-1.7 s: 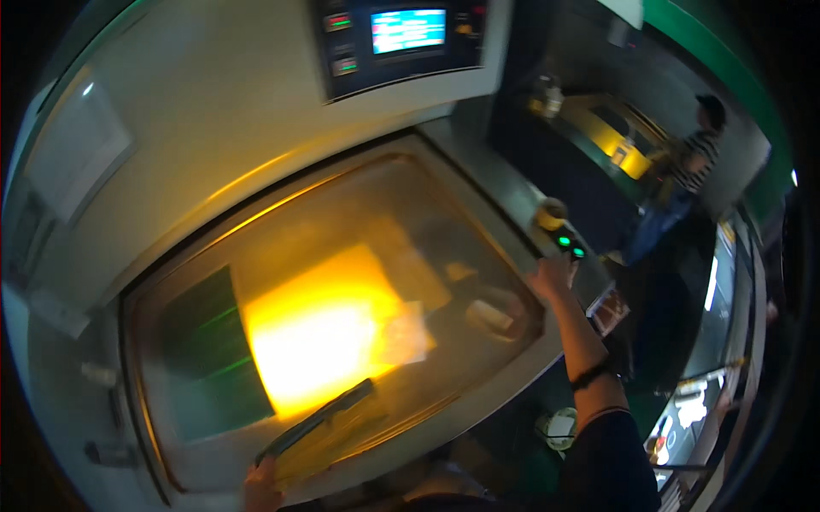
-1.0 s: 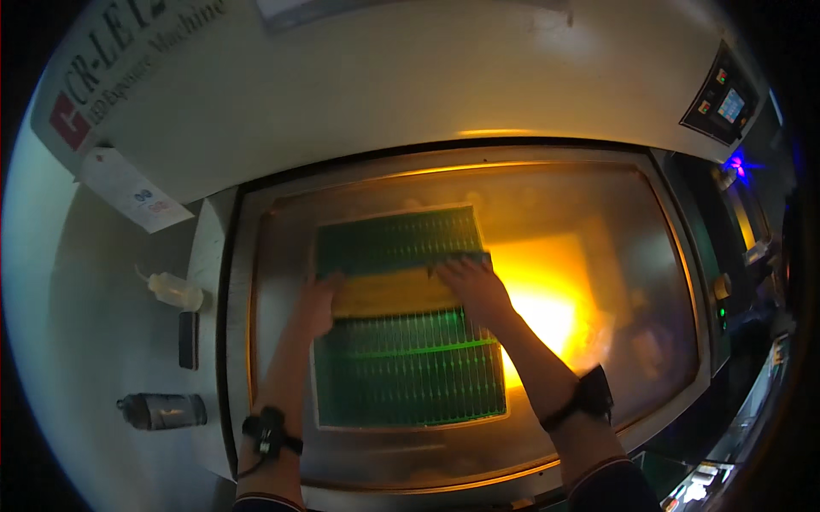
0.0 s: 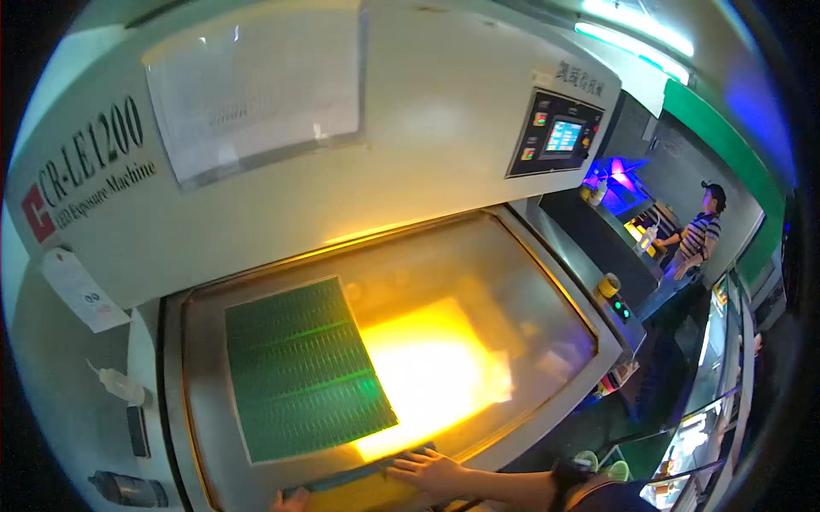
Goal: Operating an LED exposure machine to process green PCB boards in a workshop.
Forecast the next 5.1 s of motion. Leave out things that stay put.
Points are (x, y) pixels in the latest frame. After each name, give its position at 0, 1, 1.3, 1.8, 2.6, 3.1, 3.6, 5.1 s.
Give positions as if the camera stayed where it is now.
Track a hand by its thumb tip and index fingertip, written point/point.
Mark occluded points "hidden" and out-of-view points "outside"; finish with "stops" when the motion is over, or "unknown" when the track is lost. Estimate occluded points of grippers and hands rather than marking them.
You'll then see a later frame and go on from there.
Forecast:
yellow squeegee with dark edge: (359, 489) (456, 448) (472, 454) hidden hidden (451, 469) (451, 469) hidden
green PCB panel: hidden hidden (286, 353) (286, 353) (286, 353) (286, 353) (312, 456) outside
hinged exposure frame lid with handle: hidden (362, 332) (362, 332) (353, 363) (311, 375) (277, 383) (298, 397) (461, 398)
left hand: (294, 493)/(299, 471) outside outside outside outside (312, 468)/(261, 468) (278, 496)/(255, 495) outside
right hand: (416, 484)/(388, 468) (489, 441)/(481, 429) (455, 462)/(445, 444) (447, 488)/(452, 470) (585, 467)/(591, 436) (607, 469)/(605, 429) (554, 505)/(553, 473) outside

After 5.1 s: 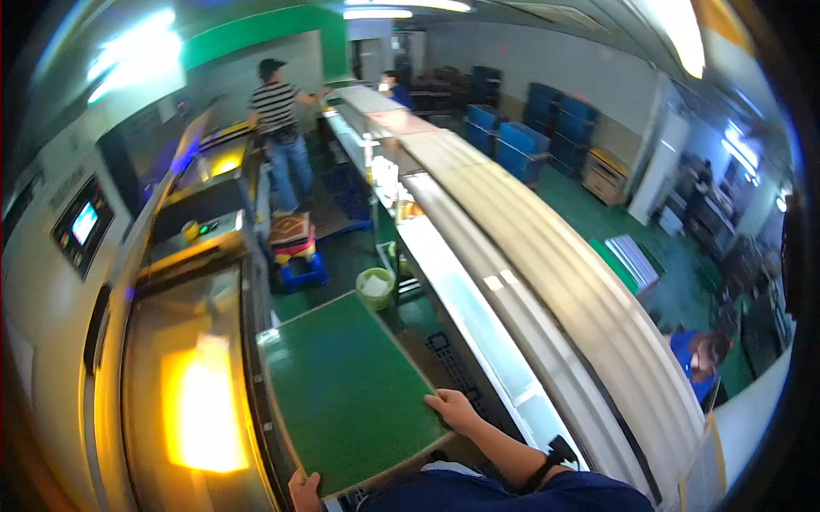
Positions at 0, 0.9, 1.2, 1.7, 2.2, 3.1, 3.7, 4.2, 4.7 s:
green PCB panel: (352, 390) (556, 369) (556, 369) (556, 369) (556, 369) (556, 369) (556, 369) (556, 369) hidden
dark rectangular PCB panel: hidden hidden hidden hidden hidden (624, 345) (445, 348) (248, 463) (222, 496)
left hand: (317, 475)/(317, 463) (399, 493)/(396, 480) (353, 486)/(348, 478) (324, 508)/(321, 506) (333, 490)/(337, 491) (355, 465)/(355, 465) (409, 392)/(412, 387) (268, 488)/(262, 485) outside
right hand: (426, 398)/(428, 406) (487, 406)/(480, 413) (409, 459)/(409, 458) (398, 470)/(398, 468) (411, 466)/(411, 462) (554, 363)/(535, 368) (508, 420)/(503, 428) (415, 416)/(409, 417) (292, 413)/(291, 411)

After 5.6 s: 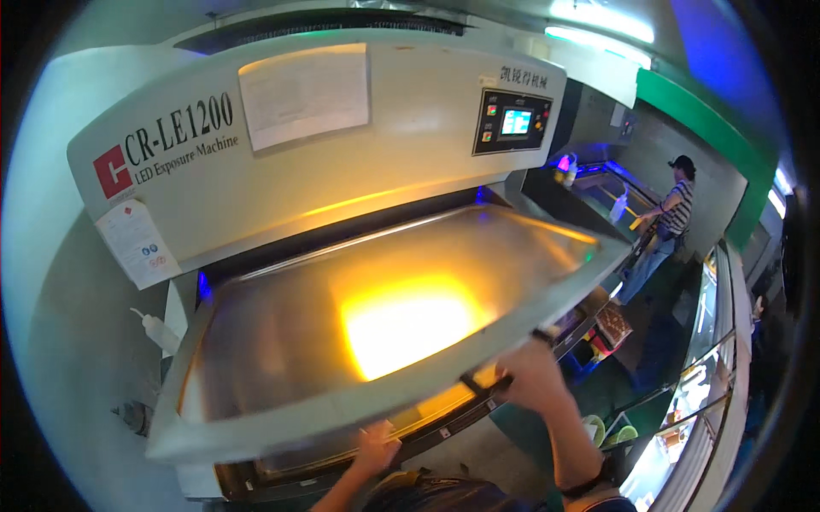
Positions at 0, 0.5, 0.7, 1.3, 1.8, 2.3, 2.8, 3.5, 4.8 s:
yellow squeegee with dark edge: (465, 389) (465, 389) (465, 389) (465, 389) (465, 389) (459, 407) (543, 425) (471, 415) (357, 384)
dark rectangular PCB panel: (326, 356) (321, 340) stops
hinged exposure frame lid with handle: (391, 320) (406, 330) (409, 331) (413, 328) (399, 339) (393, 343) (400, 356) stops
left hand: (400, 443)/(391, 425) (373, 410)/(360, 393) (368, 422)/(349, 399) (392, 422)/(353, 399) (416, 424)/(361, 400) (415, 429)/(358, 405) (418, 419)/(362, 396) (429, 457)/(420, 416) (304, 398)/(306, 398)
right hand: (505, 386)/(500, 372) (473, 455)/(477, 446) (476, 455)/(477, 447) (465, 453)/(461, 447) (500, 409)/(501, 396) (501, 410)/(502, 403) (559, 468)/(554, 460) (516, 409)/(507, 398) (396, 378)/(380, 370)

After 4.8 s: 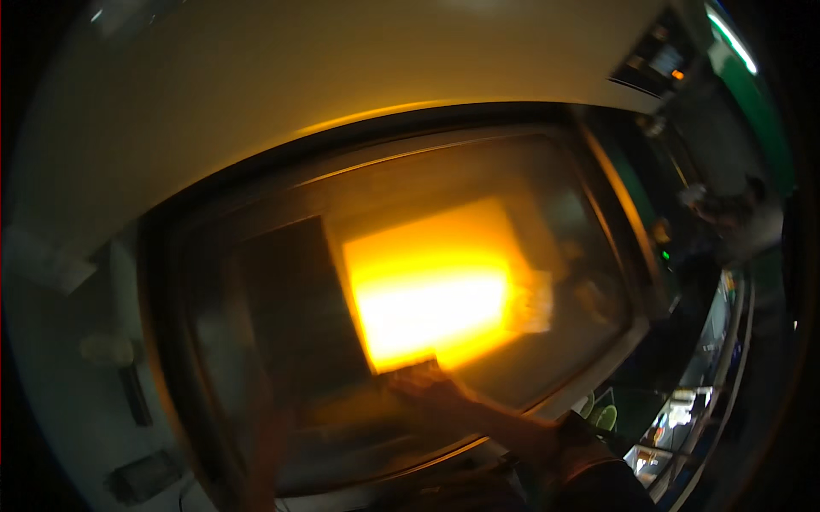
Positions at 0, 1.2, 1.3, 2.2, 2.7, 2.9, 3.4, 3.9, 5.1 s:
yellow squeegee with dark edge: (359, 403) (415, 417) (422, 421) (289, 220) (368, 419) (371, 409) (422, 409) (400, 397) hidden
hinged exposure frame lid with handle: hidden hidden hidden hidden hidden hidden (388, 177) (388, 177) (552, 297)
left hand: (290, 406)/(292, 399) (384, 479)/(384, 454) (386, 481)/(385, 456) (233, 252)/(236, 239) (314, 439)/(317, 417) (317, 445)/(321, 413) (376, 459)/(378, 429) (366, 435)/(362, 406) outside
right hand: (412, 391)/(391, 379) (621, 292)/(624, 275) (603, 299)/(602, 283) (338, 210)/(315, 196) (431, 407)/(401, 395) (425, 410)/(397, 394) (523, 431)/(525, 413) (524, 478)/(521, 479) (530, 440)/(526, 433)

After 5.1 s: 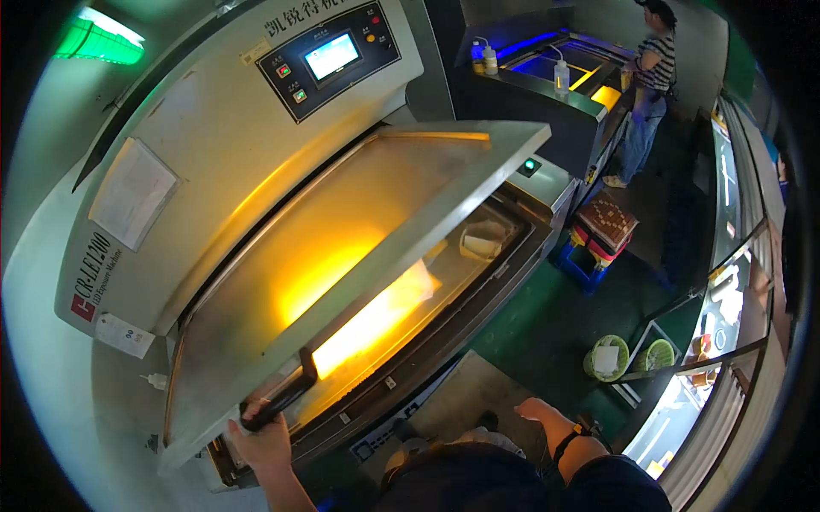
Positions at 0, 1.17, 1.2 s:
hinged exposure frame lid with handle: (327, 269) (249, 276) (249, 276)
left hand: (228, 416)/(242, 415) (280, 429)/(258, 412) (280, 430)/(258, 413)
right hand: (517, 414)/(513, 408) (321, 356)/(341, 355) (321, 358)/(342, 356)

